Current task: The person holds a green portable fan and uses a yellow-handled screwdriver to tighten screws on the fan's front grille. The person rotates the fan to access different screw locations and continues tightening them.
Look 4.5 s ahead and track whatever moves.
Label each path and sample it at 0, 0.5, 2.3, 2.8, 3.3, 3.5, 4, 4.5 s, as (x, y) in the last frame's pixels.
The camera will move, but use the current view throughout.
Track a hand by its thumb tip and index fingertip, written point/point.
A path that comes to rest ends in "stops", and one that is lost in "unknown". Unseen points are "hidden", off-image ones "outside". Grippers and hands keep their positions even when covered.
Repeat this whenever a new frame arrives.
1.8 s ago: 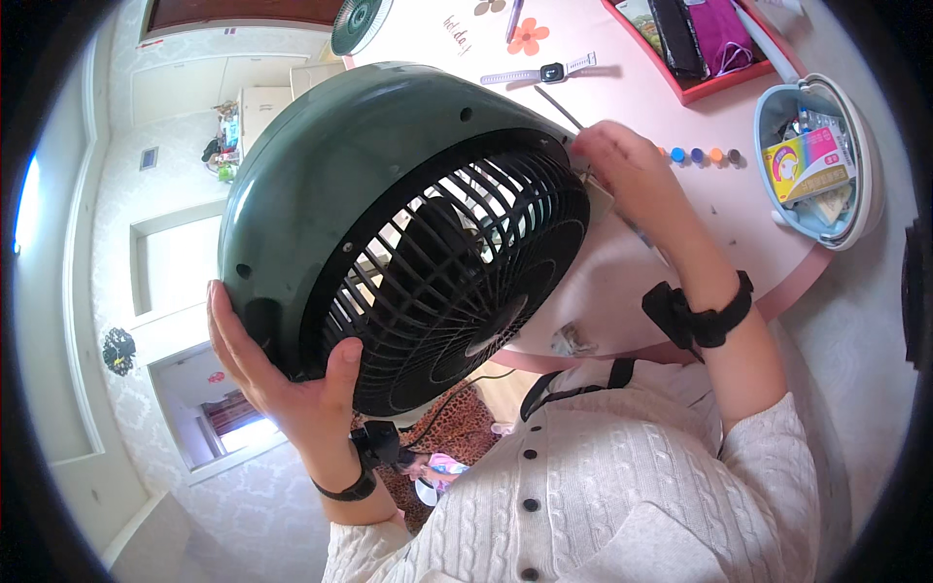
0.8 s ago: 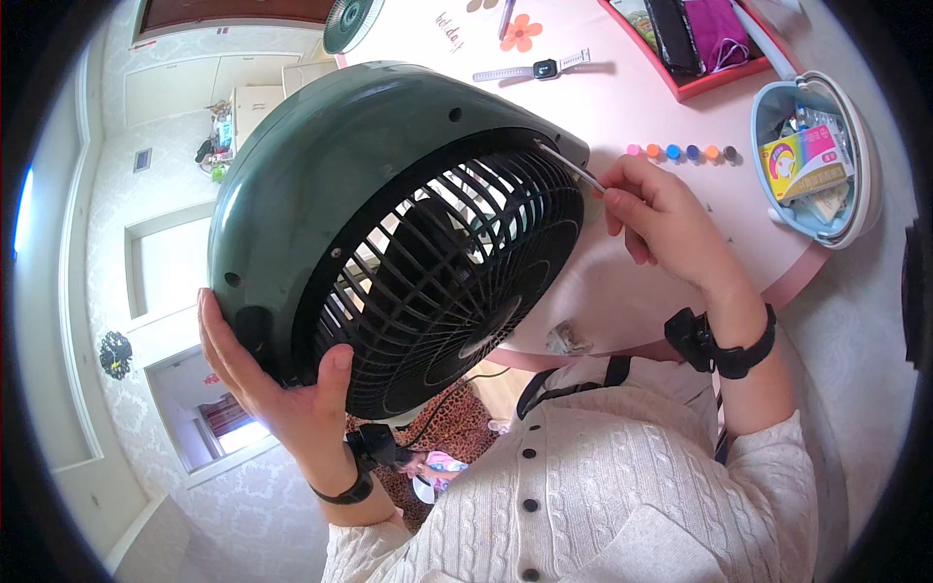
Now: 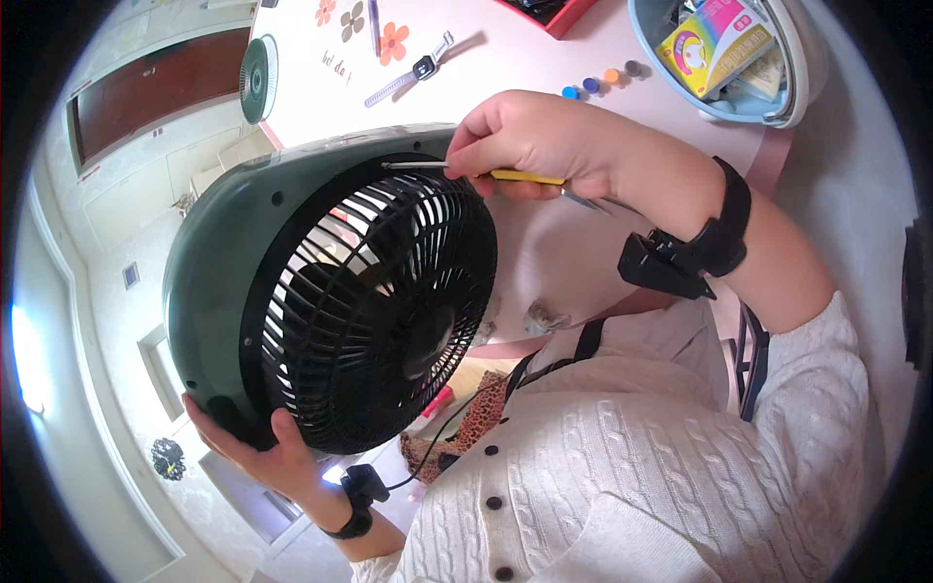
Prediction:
green portable fan with black grille: (332, 289) (334, 277) (333, 300) (332, 313) (339, 317) (343, 304) stops
yellow-handled screwdriver: (478, 172) (475, 176) (506, 189) (493, 172) (484, 166) (478, 164) (480, 164) (475, 171)
left hand: (271, 401)/(187, 396) (272, 417)/(183, 406) (286, 430)/(195, 411) (277, 424)/(185, 406) (283, 207)/(225, 139) (292, 190)/(235, 133) (301, 197)/(243, 133) (298, 198)/(245, 134)
right hand: (447, 171)/(452, 175) (484, 174)/(487, 167) (473, 185)/(493, 223) (479, 174)/(488, 178) (479, 179)/(464, 153) (480, 179)/(478, 159) (495, 178)/(491, 157) (489, 183)/(486, 161)

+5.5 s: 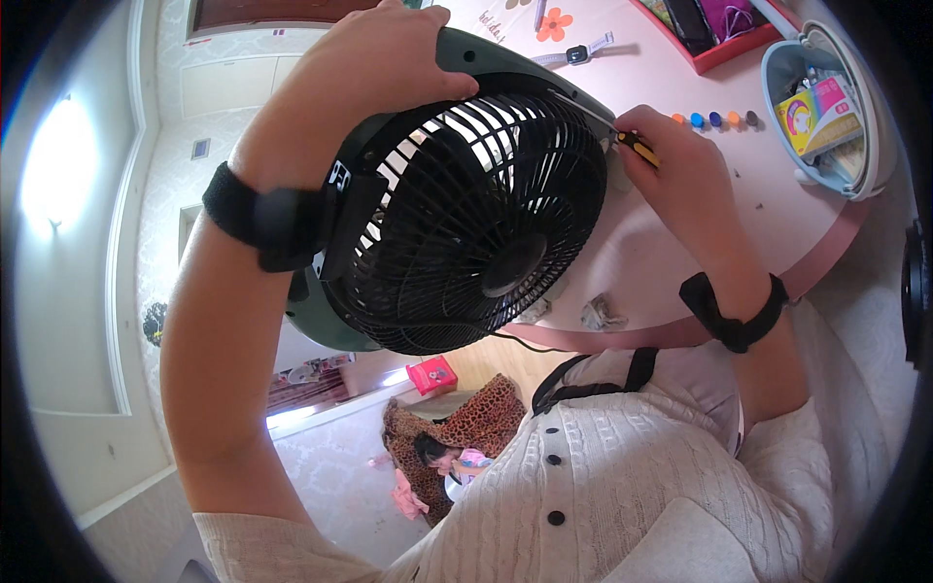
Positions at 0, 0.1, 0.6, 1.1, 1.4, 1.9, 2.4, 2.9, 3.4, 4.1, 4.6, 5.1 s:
green portable fan with black grille: (448, 197) (446, 198) (446, 196) (447, 196) (444, 199) (443, 198) (442, 197) (442, 198) (441, 199) (439, 195) (435, 209) (439, 238)
yellow-handled screwdriver: (614, 131) (611, 129) (621, 131) (616, 140) (613, 135) (612, 136) (609, 130) (600, 115) (608, 142) (612, 134) (781, 148) (759, 179)
left hand: (460, 85)/(433, 17) (458, 86)/(433, 19) (460, 82)/(433, 12) (467, 79)/(430, 26) (459, 85)/(434, 16) (458, 84)/(431, 21) (458, 82)/(430, 17) (457, 84)/(431, 20) (459, 85)/(434, 20) (467, 82)/(429, 38) (451, 98)/(405, 40) (353, 205)/(328, 93)
right hand: (624, 144)/(623, 123) (623, 143)/(622, 126) (632, 122)/(618, 131) (598, 132)/(605, 155) (601, 126)/(613, 136) (600, 129)/(599, 144) (602, 133)/(612, 132) (610, 127)/(614, 118) (604, 123)/(603, 137) (599, 116)/(608, 141) (770, 134)/(759, 144) (755, 194)/(760, 187)

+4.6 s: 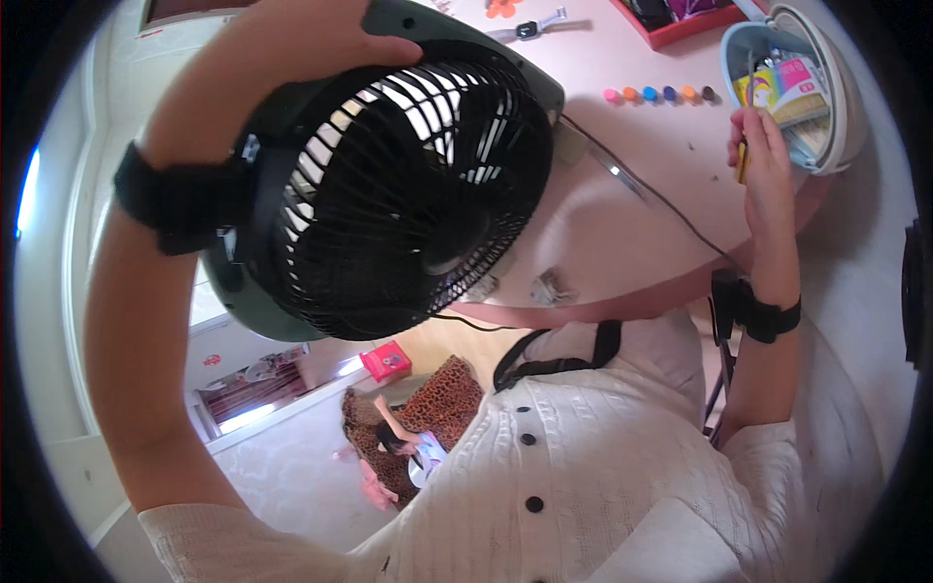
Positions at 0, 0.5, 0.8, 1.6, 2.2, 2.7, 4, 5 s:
green portable fan with black grille: (382, 168) (384, 192) (367, 185) (360, 178) (359, 183) (366, 163) (369, 163) (374, 144)
yellow-handled screwdriver: (748, 124) (721, 156) (727, 153) (517, 288) (491, 249) (479, 219) (485, 215) (468, 210)
left hand: (405, 51)/outside (293, 156)/(277, 39) (264, 274)/(190, 240) (227, 207)/(223, 178) (208, 191)/(213, 162) (202, 204)/(210, 171) (202, 212)/(208, 177) (201, 222)/(206, 184)
right hand: (737, 110)/(725, 119) (716, 170)/(722, 164) (723, 161)/(731, 160) (501, 252)/(497, 258) (484, 224)/(477, 231) (466, 204)/(459, 210) (460, 216)/(461, 209) (448, 216)/(453, 213)

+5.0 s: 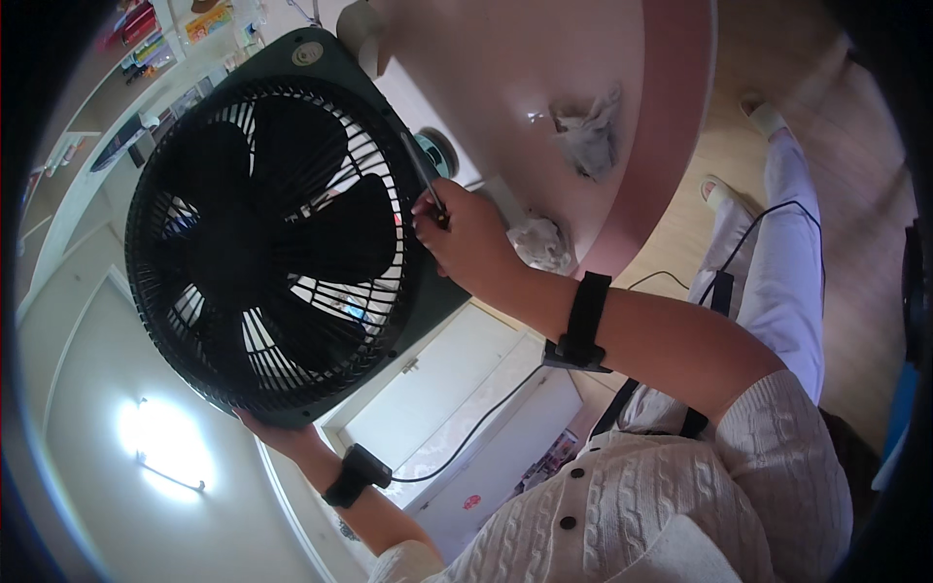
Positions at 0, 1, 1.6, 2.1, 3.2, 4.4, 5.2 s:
yellow-handled screwdriver: (432, 194) (448, 218) (456, 210) (482, 193) (473, 220) (461, 203) (448, 198)
left hand: (232, 409)/(236, 379) (250, 422)/(250, 383) (245, 425)/(252, 394) (238, 416)/(239, 388) (249, 402)/(232, 394) (232, 414)/(239, 383) (230, 413)/(238, 381)
right hand: (416, 221)/(422, 215) (433, 244)/(441, 234) (434, 235)/(433, 222) (499, 224)/(488, 192) (501, 235)/(483, 214) (498, 209)/(478, 184) (468, 204)/(463, 183)

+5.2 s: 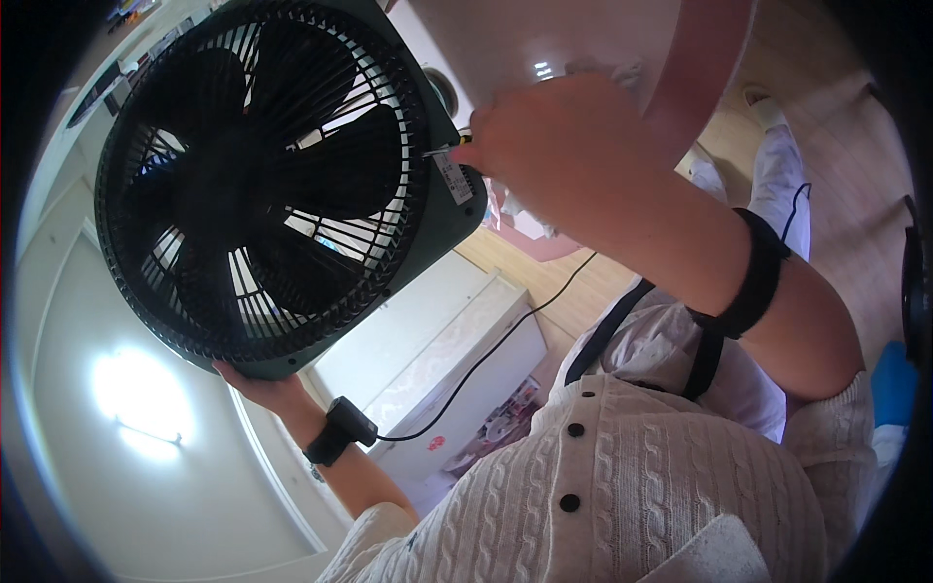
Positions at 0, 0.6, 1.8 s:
green portable fan with black grille: (277, 182) (276, 184) (247, 180)
yellow-handled screwdriver: (461, 143) (468, 144) (472, 35)
left hand: (212, 363)/(219, 327) (220, 364)/(211, 332) (275, 348)/(242, 336)
right hand: (481, 151)/(479, 130) (485, 159)/(492, 127) (515, 19)/outside

